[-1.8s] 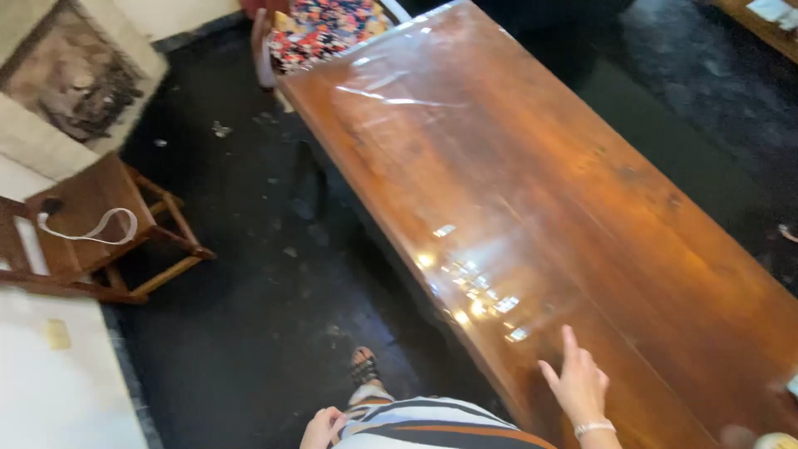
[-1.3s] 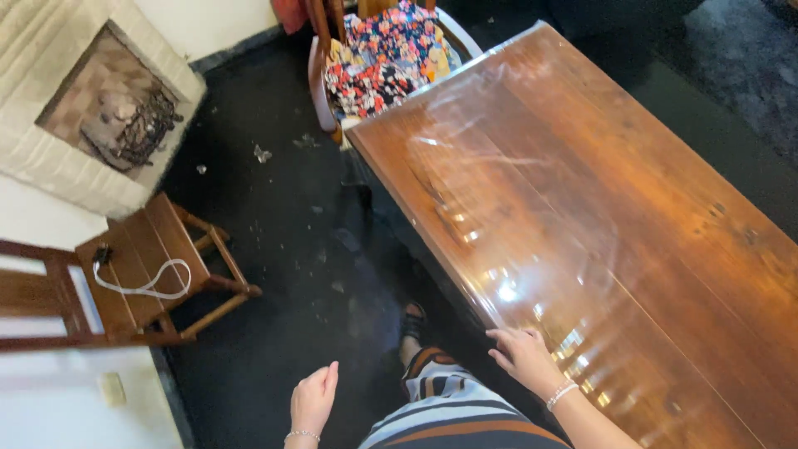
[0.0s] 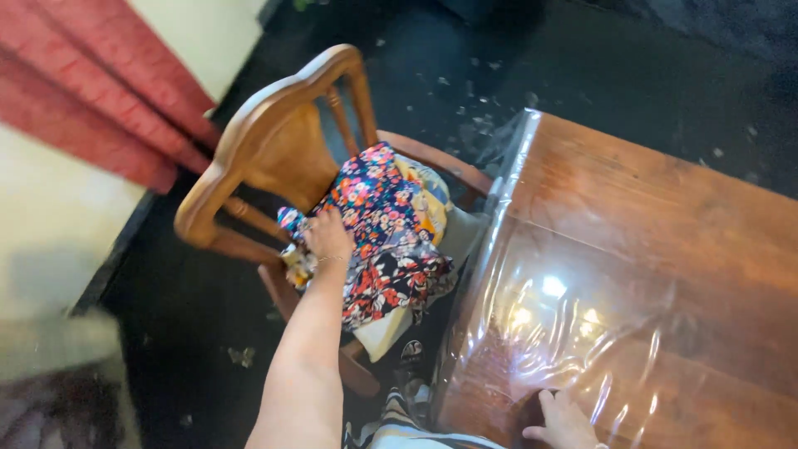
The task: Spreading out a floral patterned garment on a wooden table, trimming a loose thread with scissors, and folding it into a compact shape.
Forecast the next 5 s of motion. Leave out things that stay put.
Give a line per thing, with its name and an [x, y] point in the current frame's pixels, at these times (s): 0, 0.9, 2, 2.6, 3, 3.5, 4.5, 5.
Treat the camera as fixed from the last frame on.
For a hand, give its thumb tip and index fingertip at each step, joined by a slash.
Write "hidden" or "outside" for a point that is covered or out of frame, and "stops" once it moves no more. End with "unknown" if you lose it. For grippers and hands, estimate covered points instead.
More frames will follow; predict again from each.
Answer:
navy floral garment: [362, 197] [719, 356] outside outside outside outside outside outside
left hand: [350, 233]/[336, 212] outside outside outside outside outside outside outside
right hand: [523, 435]/[543, 408] outside/[715, 425] outside outside outside outside outside outside

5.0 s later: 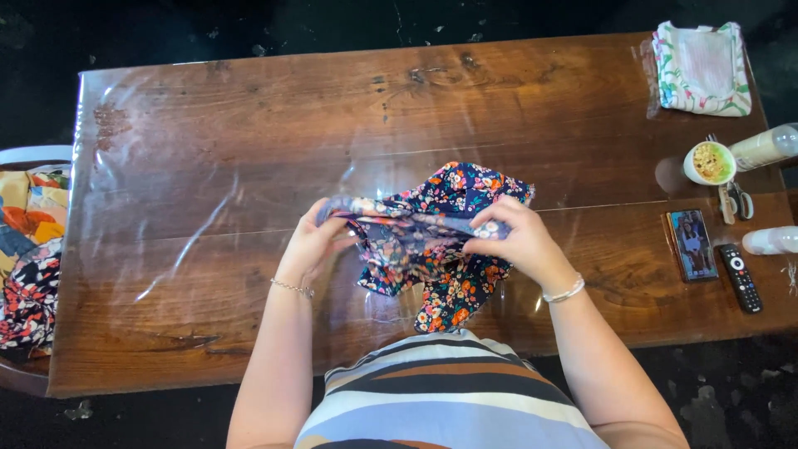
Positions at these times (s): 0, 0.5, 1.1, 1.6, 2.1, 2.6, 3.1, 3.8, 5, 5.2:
navy floral garment: [443, 237] [435, 241] [462, 233] [436, 244] [441, 258] [439, 255] [430, 245] [445, 237] [441, 253] [440, 251]
left hand: [351, 214]/[343, 204] [347, 218]/[352, 204] [429, 279]/[417, 276] [342, 249]/[367, 230] [346, 277]/[345, 268] [321, 260]/[332, 249] [350, 235]/[352, 229] [344, 272]/[341, 271] [387, 263]/[375, 260] [375, 270]/[375, 258]
right hand: [466, 245]/[472, 225] [507, 198]/[504, 223] [417, 291]/[404, 216] [432, 275]/[458, 264] [504, 222]/[528, 213] [526, 199]/[543, 175] [478, 219]/[476, 194] [374, 267]/[354, 232] [424, 191]/[416, 186] [439, 210]/[436, 189]

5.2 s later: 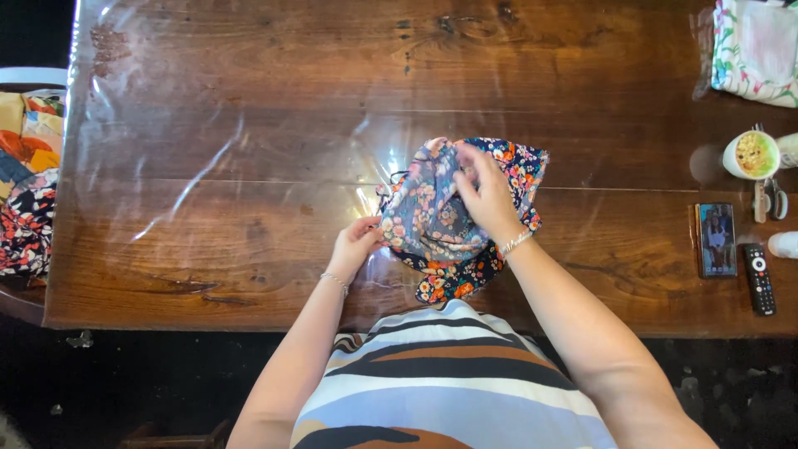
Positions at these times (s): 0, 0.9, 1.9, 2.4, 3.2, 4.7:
navy floral garment: [451, 218] [448, 217] [382, 199] [391, 192] [361, 186] [326, 249]
left hand: [380, 231]/[381, 220] [345, 242]/[326, 200] [158, 187]/[151, 177] [395, 266]/[404, 264] [418, 216]/[404, 229] [88, 195]/[99, 194]
right hand: [456, 174]/[456, 151] [505, 283]/[531, 291] [518, 213]/[524, 176] [503, 235]/[527, 238] [445, 233]/[459, 206] [621, 240]/[624, 249]

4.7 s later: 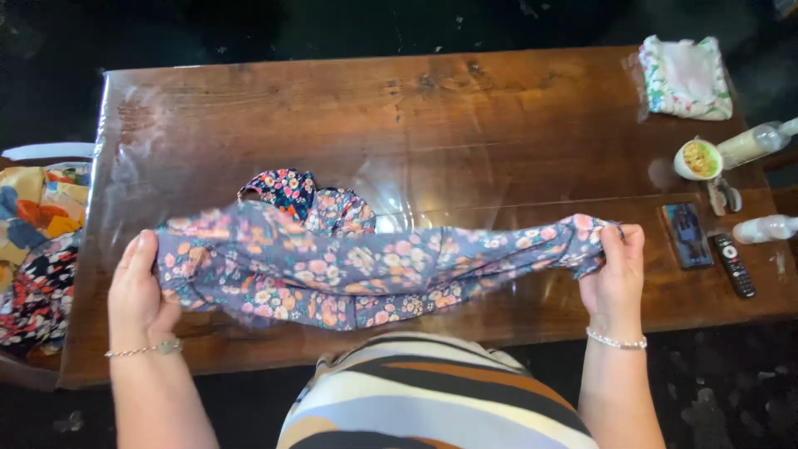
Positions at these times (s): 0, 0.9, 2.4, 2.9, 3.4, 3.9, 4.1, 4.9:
navy floral garment: [362, 262] [394, 243] [373, 251] [384, 256] [393, 257] [391, 256] [387, 259] [382, 252]
left hand: [151, 234]/[154, 236] [356, 230]/[372, 240] [273, 195]/[281, 196] [298, 275]/[287, 241] [374, 220]/[376, 213] [376, 228]/[373, 231] [375, 239]/[366, 234] [384, 241]/[382, 235]
right hand: [609, 228]/[614, 235] [381, 274]/[370, 241] [478, 252]/[482, 242] [496, 267]/[517, 237] [490, 272]/[510, 266] [503, 280]/[514, 284] [508, 289]/[518, 292] [602, 309]/[599, 306]

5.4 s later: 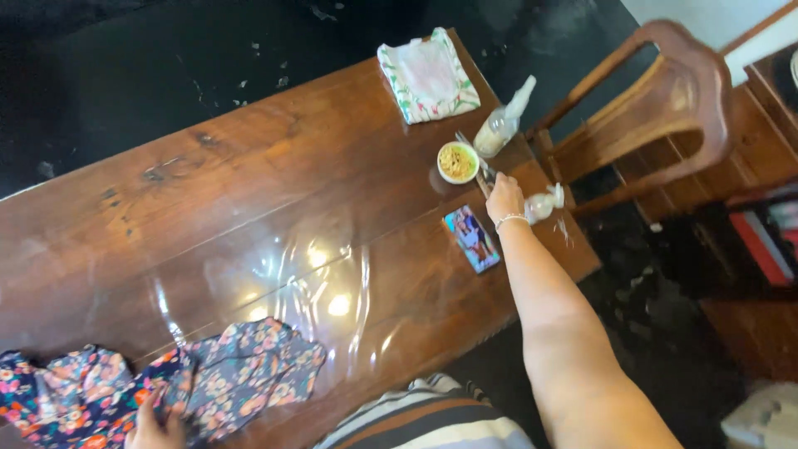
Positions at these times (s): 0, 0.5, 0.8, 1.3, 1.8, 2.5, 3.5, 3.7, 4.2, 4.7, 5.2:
navy floral garment: [168, 384] [177, 390] [169, 389] [154, 404] [118, 434] [88, 441] outside [72, 448] outside [100, 440] [108, 437]
black-handled scissors: [484, 170] [485, 160] [495, 165] [443, 266] [186, 405] [123, 407] [128, 402] [127, 403] [133, 403] outside outside
left hand: [182, 395]/[157, 384] [190, 427]/[182, 411] [192, 419]/[185, 411] [172, 405]/[159, 406] [147, 429]/[151, 407] [120, 441]/[130, 430] outside/[121, 441] [106, 446]/[120, 436] [111, 447]/[126, 437] [108, 423]/[114, 416] [94, 418]/[95, 413]
right hand: [496, 191]/[498, 182] [493, 185]/[501, 168] [501, 184]/[507, 173] [443, 298]/[458, 273] [190, 440]/[185, 410] [150, 434]/[145, 406] [144, 433]/[143, 401] [143, 435]/[140, 404] [145, 432]/[141, 402] outside outside

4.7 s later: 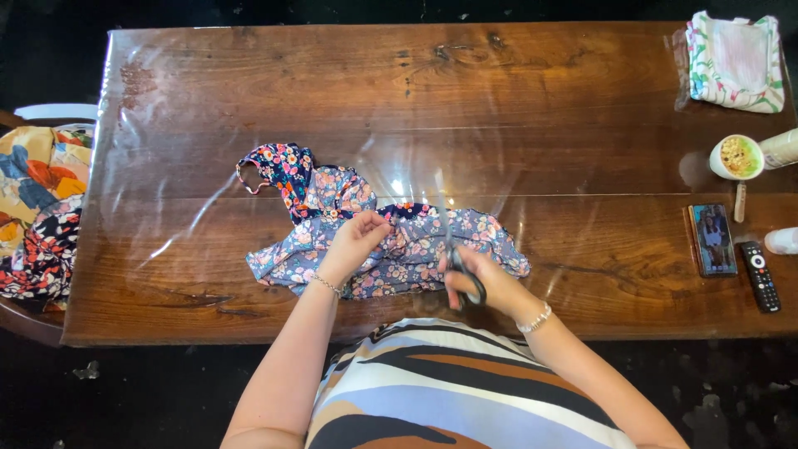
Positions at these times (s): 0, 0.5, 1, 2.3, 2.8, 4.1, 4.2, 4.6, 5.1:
black-handled scissors: [451, 249] [420, 279] [412, 264] [426, 261] [424, 261] [554, 253] [561, 250] [578, 247] [601, 243]
left hand: [387, 228]/[388, 226] [373, 220]/[373, 217] [384, 225]/[383, 220] [387, 238]/[386, 236] [396, 243]/[395, 240] [469, 254]/[467, 250] [494, 256]/[493, 254] [611, 287]/[606, 285] [679, 303]/[659, 281]
right hand: [441, 278]/[442, 271] [423, 303]/[416, 301] [409, 271]/[409, 285] [445, 304]/[448, 261] [442, 300]/[432, 257] [558, 286]/[566, 267] [566, 268]/[563, 255] [650, 284]/[646, 278] outside

